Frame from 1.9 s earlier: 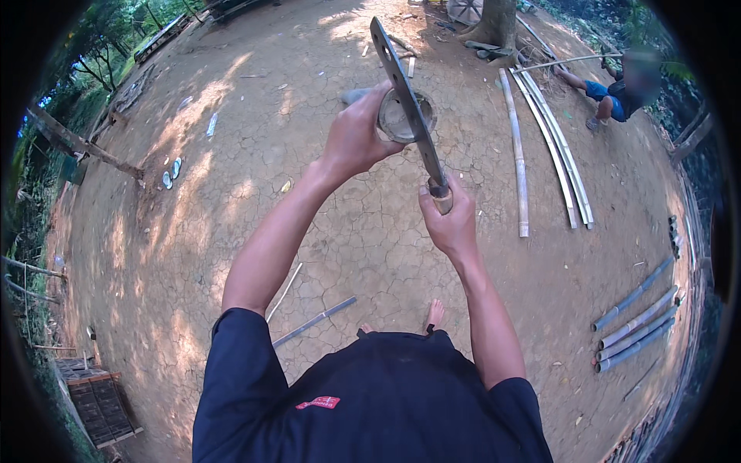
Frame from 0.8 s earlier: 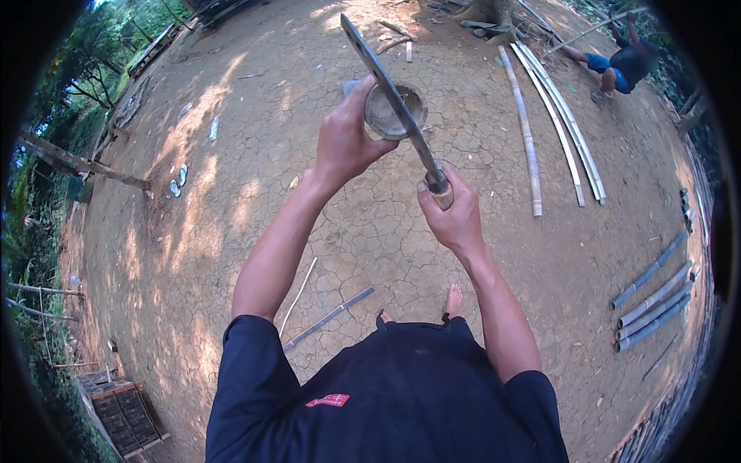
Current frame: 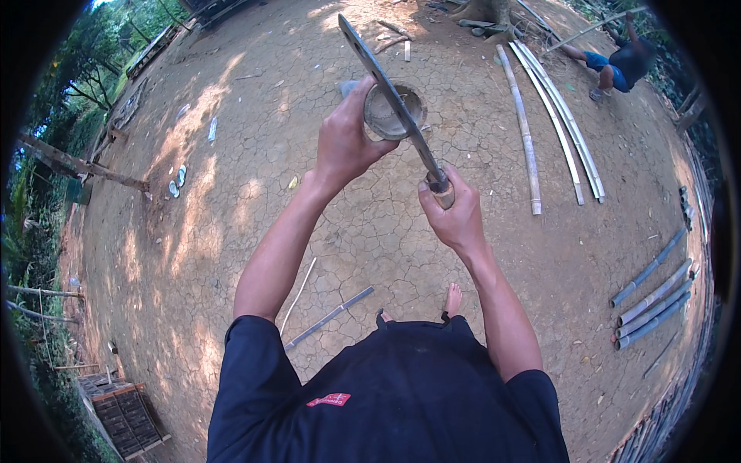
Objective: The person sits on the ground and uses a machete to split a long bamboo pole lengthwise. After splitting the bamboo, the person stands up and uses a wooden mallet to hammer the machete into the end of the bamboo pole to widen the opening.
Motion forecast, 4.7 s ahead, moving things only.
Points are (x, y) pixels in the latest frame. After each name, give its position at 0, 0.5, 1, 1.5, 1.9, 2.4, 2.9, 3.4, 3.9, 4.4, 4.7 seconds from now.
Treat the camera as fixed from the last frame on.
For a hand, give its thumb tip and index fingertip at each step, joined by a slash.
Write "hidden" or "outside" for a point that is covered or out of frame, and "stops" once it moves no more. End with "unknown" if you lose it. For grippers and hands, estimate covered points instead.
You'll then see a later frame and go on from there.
machete with perforated blade: (403, 116) (404, 120) (403, 119) (403, 113) (408, 106) (393, 86) (434, 77) (426, 61) outside hidden hidden
thick dark bamboo pole: (377, 104) (377, 106) (376, 106) (371, 101) (363, 94) (342, 76) (375, 62) (373, 53) (340, 12) outside outside
left hand: (396, 137)/(378, 75) (396, 139)/(378, 79) (398, 140)/(376, 79) (395, 138)/(363, 73) (315, 52)/(285, 2) unknown
right hand: (421, 186)/(435, 187) (421, 188)/(434, 187) (420, 188)/(433, 187) (421, 182)/(432, 184) (424, 172)/(434, 172) (415, 140)/(424, 140) (421, 116)/(428, 120) (422, 100)/(428, 104) outside/(425, 2) outside unknown

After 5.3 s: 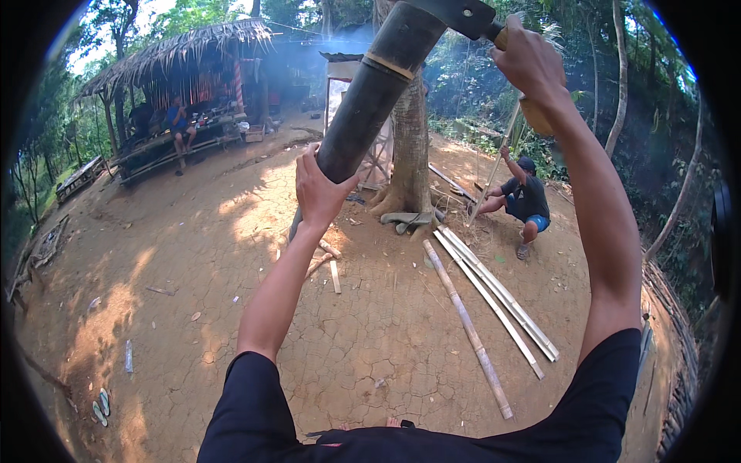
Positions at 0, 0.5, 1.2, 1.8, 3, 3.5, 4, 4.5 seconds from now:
machete with perforated blade: (472, 19) outside (424, 13) (449, 24) (590, 295) (558, 391) (555, 414) (548, 419)
thick dark bamboo pole: (344, 150) (325, 162) (319, 161) (319, 184) (466, 291) (449, 394) (459, 418) (460, 425)
left hand: (355, 179)/(314, 149) (326, 203)/(298, 181) (322, 208)/(295, 184) (326, 221)/(299, 196) (486, 303)/(449, 266) (471, 398)/(441, 379) (470, 417)/(459, 410) (471, 424)/(464, 421)
right hand: (496, 50)/(511, 37) (490, 22)/(497, 11) (459, 38)/(466, 26) (476, 65)/(479, 48) (578, 350)/(578, 326) (546, 446)/(544, 433) (557, 458)/(556, 449) (557, 461)/(558, 453)

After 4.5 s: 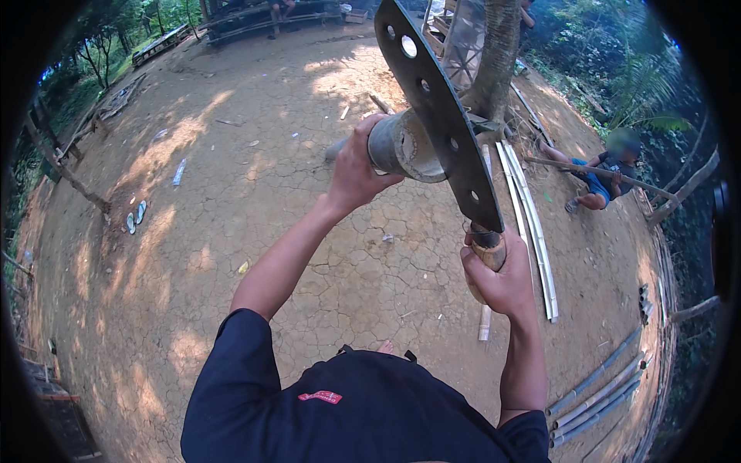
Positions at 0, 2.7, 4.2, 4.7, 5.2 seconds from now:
machete with perforated blade: (453, 145) (476, 185) hidden hidden hidden
thick dark bamboo pole: (386, 145) (429, 185) hidden hidden hidden
left hand: (404, 175)/(380, 118) (541, 91)/(545, 30) unknown
right hand: (465, 253)/(470, 244) (462, 242)/(457, 227) (430, 113)/(419, 115) (429, 125)/(425, 130) (395, 83)/(395, 87)

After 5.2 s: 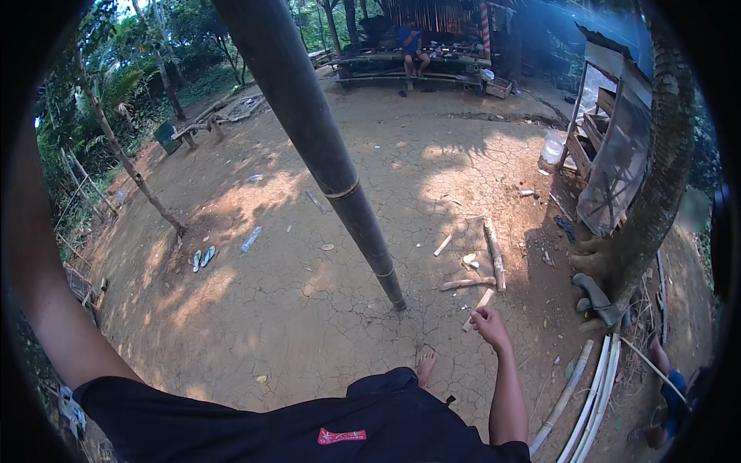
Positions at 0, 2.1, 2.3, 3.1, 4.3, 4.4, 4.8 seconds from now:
machete with perforated blade: hidden outside outside (122, 2) (32, 155) (31, 157) hidden
thick dark bamboo pole: hidden (340, 191) (347, 163) (252, 148) (135, 274) (132, 278) (96, 397)
wooden log mallet: (494, 252) hidden hidden (517, 205) hidden hidden hidden

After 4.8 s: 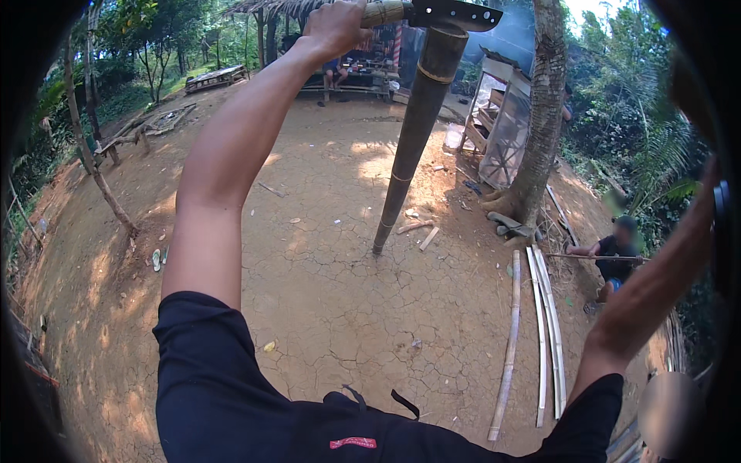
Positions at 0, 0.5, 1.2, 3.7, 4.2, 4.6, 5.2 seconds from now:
machete with perforated blade: (428, 12) (587, 180) (499, 289) hidden (398, 232) hidden hidden
thick dark bamboo pole: (413, 133) (462, 250) (463, 343) (422, 303) (428, 314) (428, 300) (417, 311)
wooden log mallet: hidden outside (569, 419) outside (496, 374) (552, 419) outside
left hand: (371, 27)/(354, 7) (456, 111)/(457, 76) (397, 302)/(399, 281) (321, 202)/(306, 188) (337, 225)/(323, 206) (324, 187)/(318, 166) (309, 211)/(305, 190)
right hand: (540, 129)/(529, 140) outside outside unknown

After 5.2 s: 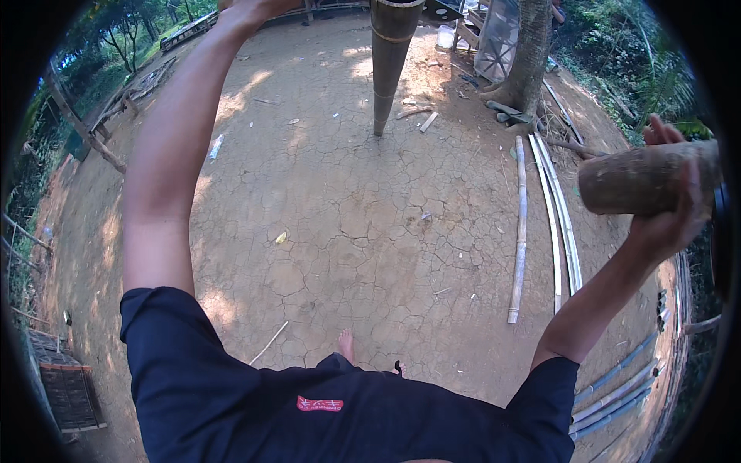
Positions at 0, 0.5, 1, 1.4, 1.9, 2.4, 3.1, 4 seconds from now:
machete with perforated blade: hidden hidden outside outside outside outside (408, 0) (413, 3)
thick dark bamboo pole: (388, 64) (360, 67) (391, 52) (393, 39) (417, 47) (440, 57) (423, 65) (420, 65)
wooden log mallet: (660, 177) (441, 114) (457, 63) (456, 50) (476, 79) (558, 99) (480, 108) (649, 162)
right hand: (691, 155)/(670, 133) (430, 182)/(433, 178) (437, 110)/(451, 101) (437, 95)/(454, 87) (448, 125)/(460, 121) (553, 126)/(529, 104) (478, 155)/(463, 154) (649, 169)/(620, 128)

